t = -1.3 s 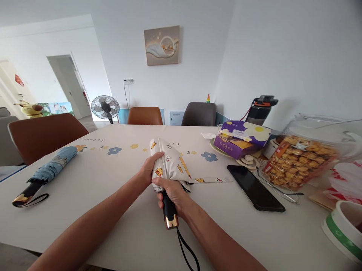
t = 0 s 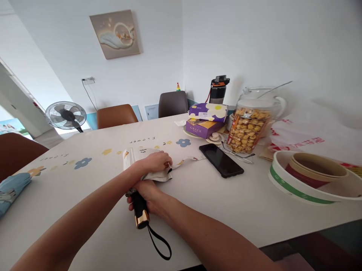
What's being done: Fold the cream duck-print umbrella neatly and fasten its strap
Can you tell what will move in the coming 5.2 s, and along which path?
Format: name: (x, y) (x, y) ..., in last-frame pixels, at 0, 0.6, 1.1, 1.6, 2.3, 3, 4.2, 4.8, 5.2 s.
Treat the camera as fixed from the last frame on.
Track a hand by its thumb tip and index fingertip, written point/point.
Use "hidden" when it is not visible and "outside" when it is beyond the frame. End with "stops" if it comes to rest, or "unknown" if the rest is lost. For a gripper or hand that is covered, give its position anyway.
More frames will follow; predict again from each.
cream duck-print umbrella: (138, 173) (137, 172) (139, 170) (140, 166) (136, 171) (137, 172) (135, 177) (132, 178) (131, 181)
left hand: (166, 166)/(172, 168) (105, 155)/(111, 149) (94, 175)/(95, 171) (90, 182)/(96, 178) (128, 153)/(125, 144) (130, 154)/(137, 155) (120, 156)/(113, 150) (157, 168)/(167, 165) (154, 159)/(156, 159)
right hand: (128, 187)/(127, 186) (125, 187)/(127, 186) (138, 162)/(133, 176) (129, 179)/(135, 178) (127, 189)/(130, 187) (120, 187)/(129, 187) (119, 192)/(123, 195) (122, 192)/(123, 192) (120, 197)/(123, 194)

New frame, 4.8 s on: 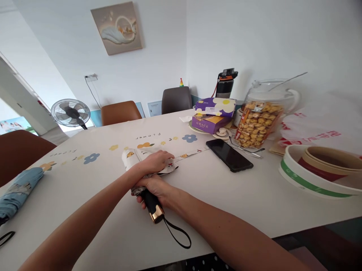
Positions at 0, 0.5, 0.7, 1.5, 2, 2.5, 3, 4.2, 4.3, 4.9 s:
cream duck-print umbrella: (143, 172) (142, 175) (142, 175) (142, 167) (142, 167) (142, 167) (140, 168) (144, 164) (143, 164) (147, 169)
left hand: (166, 163)/(176, 160) (163, 154)/(165, 154) (163, 152)/(164, 151) (99, 174)/(92, 172) (92, 185)/(82, 182) (96, 177)/(103, 169) (132, 157)/(122, 148) (141, 150)/(149, 150) (141, 150)/(151, 152) (163, 154)/(170, 149)
right hand: (134, 185)/(135, 185) (132, 190)/(135, 187) (132, 190)/(136, 185) (134, 173)/(137, 180) (133, 184)/(143, 182) (139, 188)/(142, 182) (137, 189)/(140, 185) (134, 175)/(134, 177) (134, 178)/(134, 178) (134, 181)/(137, 181)

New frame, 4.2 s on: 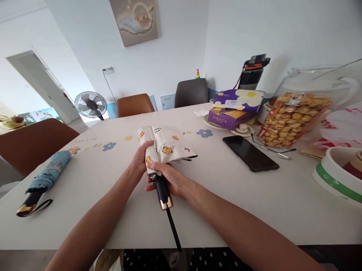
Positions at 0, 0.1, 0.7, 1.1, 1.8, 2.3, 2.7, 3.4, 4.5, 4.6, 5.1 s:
cream duck-print umbrella: (157, 155) (157, 155) (160, 161) (161, 163) (156, 158) (158, 156) (157, 155) (157, 153) (150, 161) (148, 162) (154, 161)
left hand: (155, 141)/(163, 143) (155, 142)/(164, 145) (176, 147)/(183, 143) (184, 148)/(185, 149) (119, 158)/(121, 154) (114, 161)/(115, 161) (113, 163)/(115, 163) (132, 155)/(139, 148) (146, 144)/(155, 146) (145, 146)/(154, 147) (150, 146)/(155, 150)
right hand: (148, 165)/(148, 167) (148, 167)/(148, 168) (148, 171)/(151, 171) (148, 173)/(150, 172) (147, 167)/(150, 170) (153, 156)/(152, 168) (148, 165)/(155, 167) (152, 171)/(155, 169) (144, 174)/(147, 178) (141, 175)/(143, 178) (147, 173)/(150, 171)

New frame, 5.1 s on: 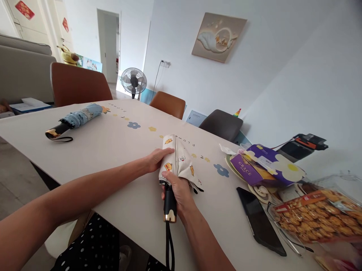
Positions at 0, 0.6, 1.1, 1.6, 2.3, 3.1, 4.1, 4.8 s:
left hand: (177, 151)/(177, 156) (177, 154)/(174, 155) (175, 152)/(170, 141) (196, 179)/(202, 183) (162, 140)/(165, 139) (143, 145)/(148, 144) (174, 157)/(182, 157) (174, 145)/(170, 141)
right hand: (163, 172)/(164, 172) (162, 168)/(163, 165) (165, 170)/(165, 171) (165, 174)/(166, 175) (164, 170)/(164, 171) (176, 161)/(171, 169) (159, 177)/(161, 173) (163, 172)/(165, 175)

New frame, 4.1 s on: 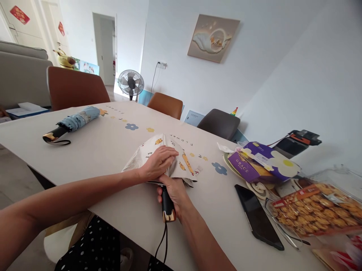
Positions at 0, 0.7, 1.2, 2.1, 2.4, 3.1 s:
cream duck-print umbrella: (170, 167) (171, 163) (170, 165) (167, 162) (164, 166) (159, 169)
left hand: (171, 156)/(179, 156) (171, 145)/(167, 141) (164, 140)/(163, 143) (170, 147)/(174, 153) (162, 139)/(166, 144) (148, 135)/(145, 136)
right hand: (157, 176)/(159, 173) (161, 171)/(163, 174) (160, 171)/(160, 176) (158, 170)/(159, 174) (152, 176)/(155, 180) (150, 179)/(152, 182)

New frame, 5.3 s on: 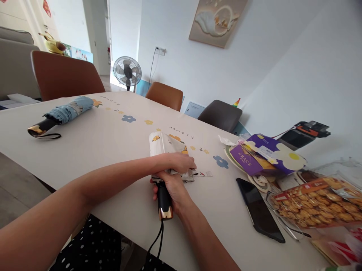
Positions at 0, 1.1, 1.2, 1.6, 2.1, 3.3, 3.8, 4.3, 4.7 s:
left hand: (184, 169)/(190, 172) (196, 151)/(199, 153) (195, 149)/(198, 151) (189, 143)/(191, 145) (165, 143)/(168, 142) (147, 131)/(152, 129) (148, 134)/(153, 132) (150, 138)/(156, 136) (157, 145)/(164, 147)

